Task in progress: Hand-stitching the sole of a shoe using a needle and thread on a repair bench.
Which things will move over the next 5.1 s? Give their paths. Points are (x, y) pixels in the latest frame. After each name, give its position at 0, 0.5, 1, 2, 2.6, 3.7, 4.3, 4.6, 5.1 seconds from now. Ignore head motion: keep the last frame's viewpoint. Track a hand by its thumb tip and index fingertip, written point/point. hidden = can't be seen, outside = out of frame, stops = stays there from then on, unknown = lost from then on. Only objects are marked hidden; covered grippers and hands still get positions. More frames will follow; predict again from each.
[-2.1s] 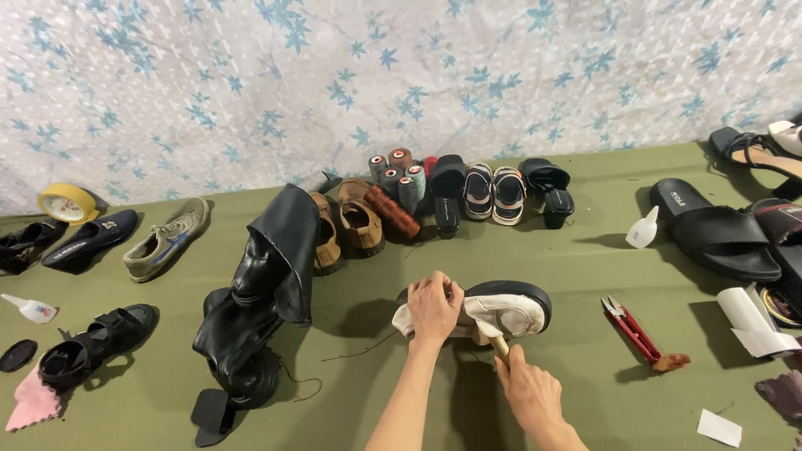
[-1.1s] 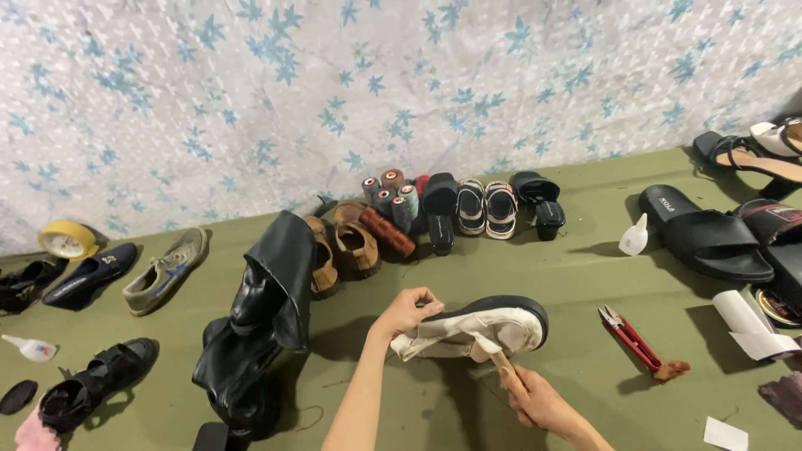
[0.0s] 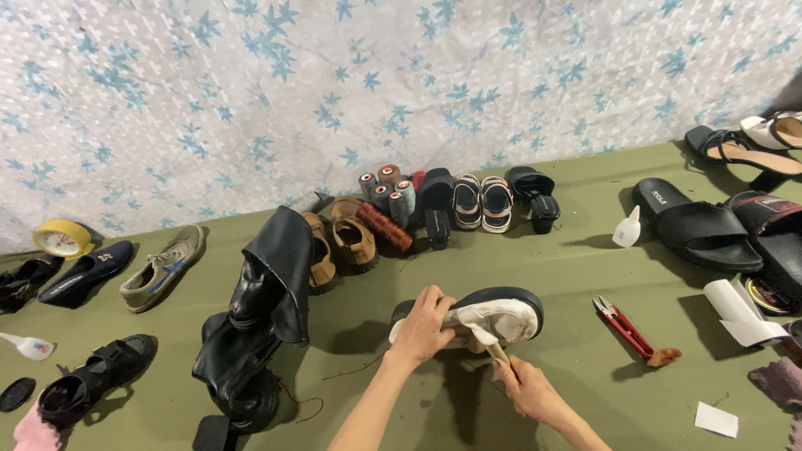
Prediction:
white shoe with black sole: (467, 321) (469, 320) (468, 317) (476, 349) (478, 348) (479, 350) (462, 329) (460, 328) (465, 340)
wooden-handled awl: (497, 355) (493, 354) (496, 349) (505, 367) (505, 367) (506, 373) (497, 395) (507, 391) (531, 355)
left hand: (449, 328)/(452, 304) (446, 318)/(452, 300) (444, 314)/(445, 291) (463, 338)/(442, 332) (463, 329)/(455, 329) (464, 333)/(454, 328) (441, 324)/(433, 318) (443, 318)/(434, 317) (446, 329)/(442, 329)
right hand: (497, 362)/(506, 382) (494, 362)/(505, 388) (500, 363)/(516, 386) (512, 379)/(531, 405) (508, 374)/(524, 389) (517, 373)/(508, 393) (514, 400)/(507, 427) (525, 401)/(521, 428) (540, 372)/(540, 379)

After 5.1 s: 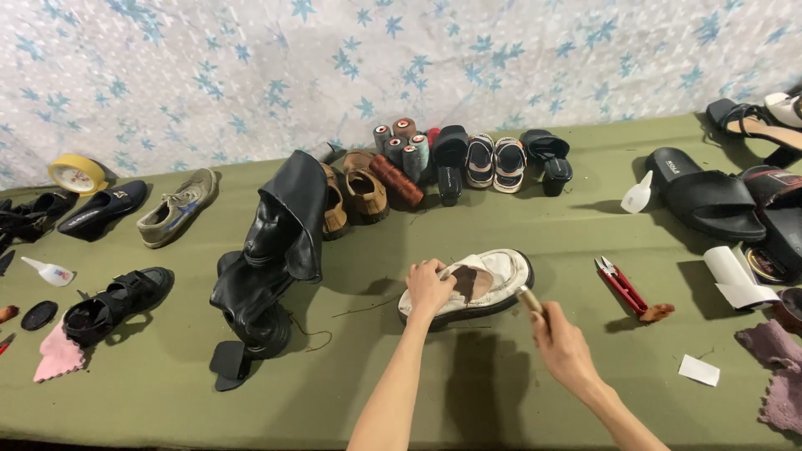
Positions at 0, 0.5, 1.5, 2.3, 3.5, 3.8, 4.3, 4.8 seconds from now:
white shoe with black sole: (466, 288) (472, 283) (468, 306) (468, 304) (452, 302) (451, 295) (465, 277) (470, 284)
wooden-handled awl: (529, 301) (556, 291) (508, 256) (505, 261) (496, 254) (495, 244) (534, 242) (573, 312)
long brown thread: (366, 308) (366, 308) (366, 308) (368, 310) (363, 259) (357, 302) stops
left hand: (449, 278)/(445, 278) (457, 282)/(457, 279) (442, 301)/(434, 310) (465, 296)/(459, 288) (315, 239)/(315, 238) (364, 259)/(360, 243) (446, 271)/(448, 263) (452, 273)/(455, 274)
right hand: (536, 316)/(535, 323) (560, 309)/(563, 308) (497, 282)/(522, 261) (497, 284)/(521, 273) (492, 274)/(517, 266) (492, 265)/(515, 258) (531, 264)/(539, 252) (507, 305)/(499, 291)

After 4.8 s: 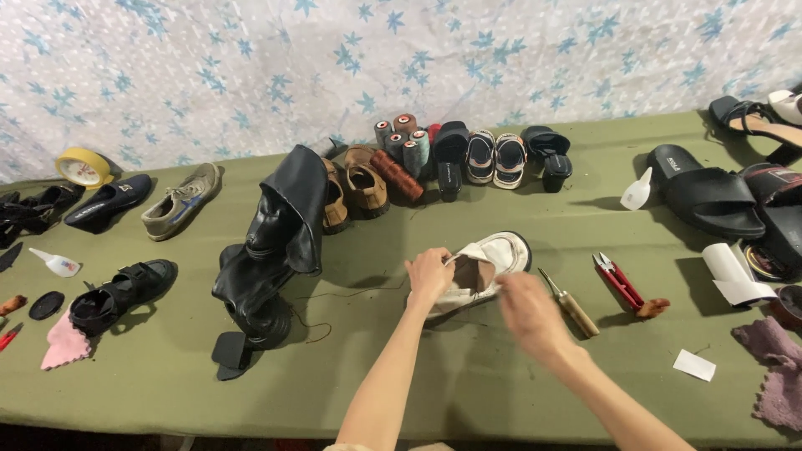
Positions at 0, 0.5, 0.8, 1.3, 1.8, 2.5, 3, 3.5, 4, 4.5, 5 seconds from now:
left hand: (451, 264)/(454, 266) (454, 265)/(457, 266) (460, 267)/(457, 268) (459, 267)/(456, 266) (465, 274)/(463, 267) (467, 272)/(469, 269) (467, 269)/(476, 263) (458, 264)/(472, 265) (456, 264)/(463, 261) (469, 276)/(470, 273) (466, 272)/(469, 269)
right hand: (504, 295)/(497, 282) (479, 271)/(475, 266) (473, 283)/(483, 277) (488, 269)/(488, 267) (492, 270)/(491, 269) (489, 263)/(489, 259) (486, 267)/(483, 264) (492, 264)/(490, 263) (493, 262)/(491, 258) (479, 261)/(477, 259) (484, 267)/(486, 269)

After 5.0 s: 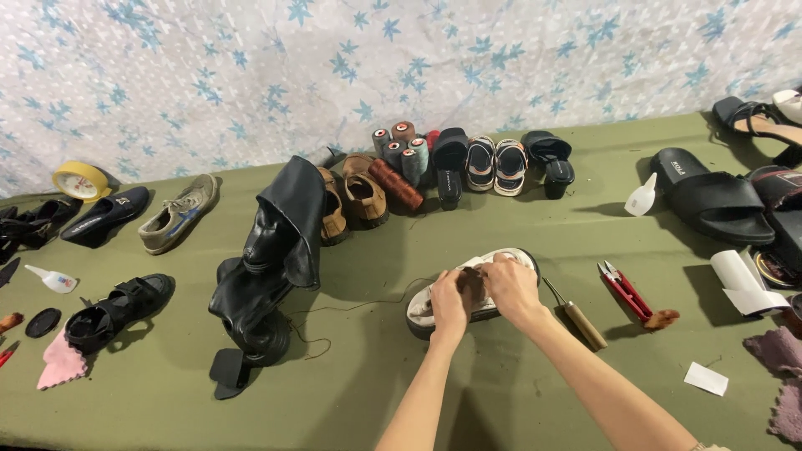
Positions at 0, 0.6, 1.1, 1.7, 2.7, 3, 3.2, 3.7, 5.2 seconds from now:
left hand: (467, 283)/(470, 280) (462, 282)/(463, 281) (465, 283)/(464, 283) (465, 283)/(465, 281) (464, 286)/(466, 279) (464, 285)/(466, 278) (467, 283)/(468, 278) (469, 280)/(470, 279) (433, 298)/(436, 297)
right hand: (486, 277)/(487, 280) (479, 276)/(486, 278) (480, 277)/(489, 280) (485, 279)/(483, 279) (484, 280)/(482, 277) (482, 280)/(483, 277) (481, 279)/(482, 276) (483, 279)/(481, 277) (496, 297)/(485, 282)

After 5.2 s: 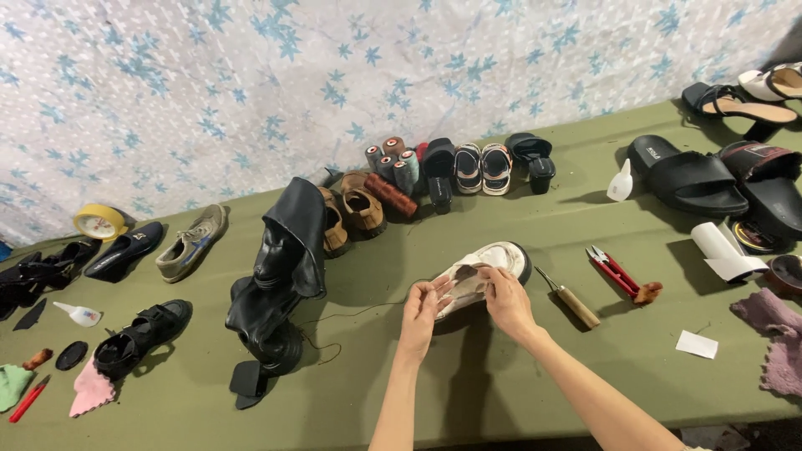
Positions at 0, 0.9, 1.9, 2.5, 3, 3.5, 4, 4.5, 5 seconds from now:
white shoe with black sole: (469, 283) (469, 285) (474, 294) (480, 295) (487, 313) (491, 311) (487, 306) (481, 297) (481, 297)
left hand: (432, 291)/(434, 291) (459, 312)/(463, 313) (430, 266)/(433, 261) (447, 273)/(449, 285) (477, 271)/(479, 290) (474, 264)/(481, 268) (458, 251)/(462, 257) (447, 248)/(454, 252) (445, 247)/(452, 247)
right hand: (491, 287)/(480, 275) (478, 292)/(470, 288) (483, 306)/(479, 302) (501, 313)/(483, 306) (506, 335)/(495, 340) (502, 336)/(494, 337) (502, 337)/(495, 332) (503, 314)/(491, 306) (520, 297)/(510, 297)

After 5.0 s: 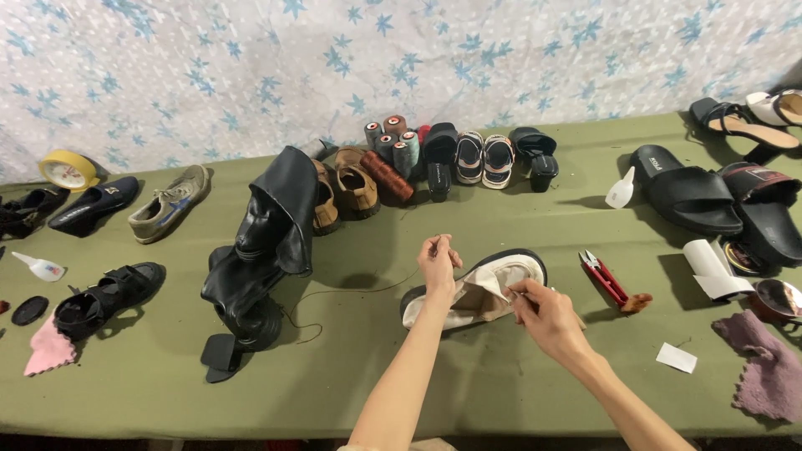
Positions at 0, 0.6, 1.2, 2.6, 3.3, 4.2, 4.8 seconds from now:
long brown thread: (361, 289) (362, 290) (364, 289) (384, 233) (352, 293) stops
left hand: (444, 238)/(450, 239) (442, 236)/(446, 238) (441, 237)/(447, 237) (319, 163)/(335, 170) (456, 290)/(441, 264) (457, 305)/(443, 299) (452, 272)/(453, 273)
right hand: (519, 298)/(509, 297) (499, 285)/(504, 292) (503, 288)/(511, 294) (491, 273)/(479, 257) (491, 277)/(483, 256) (487, 308)/(484, 289) (485, 303)/(482, 285)

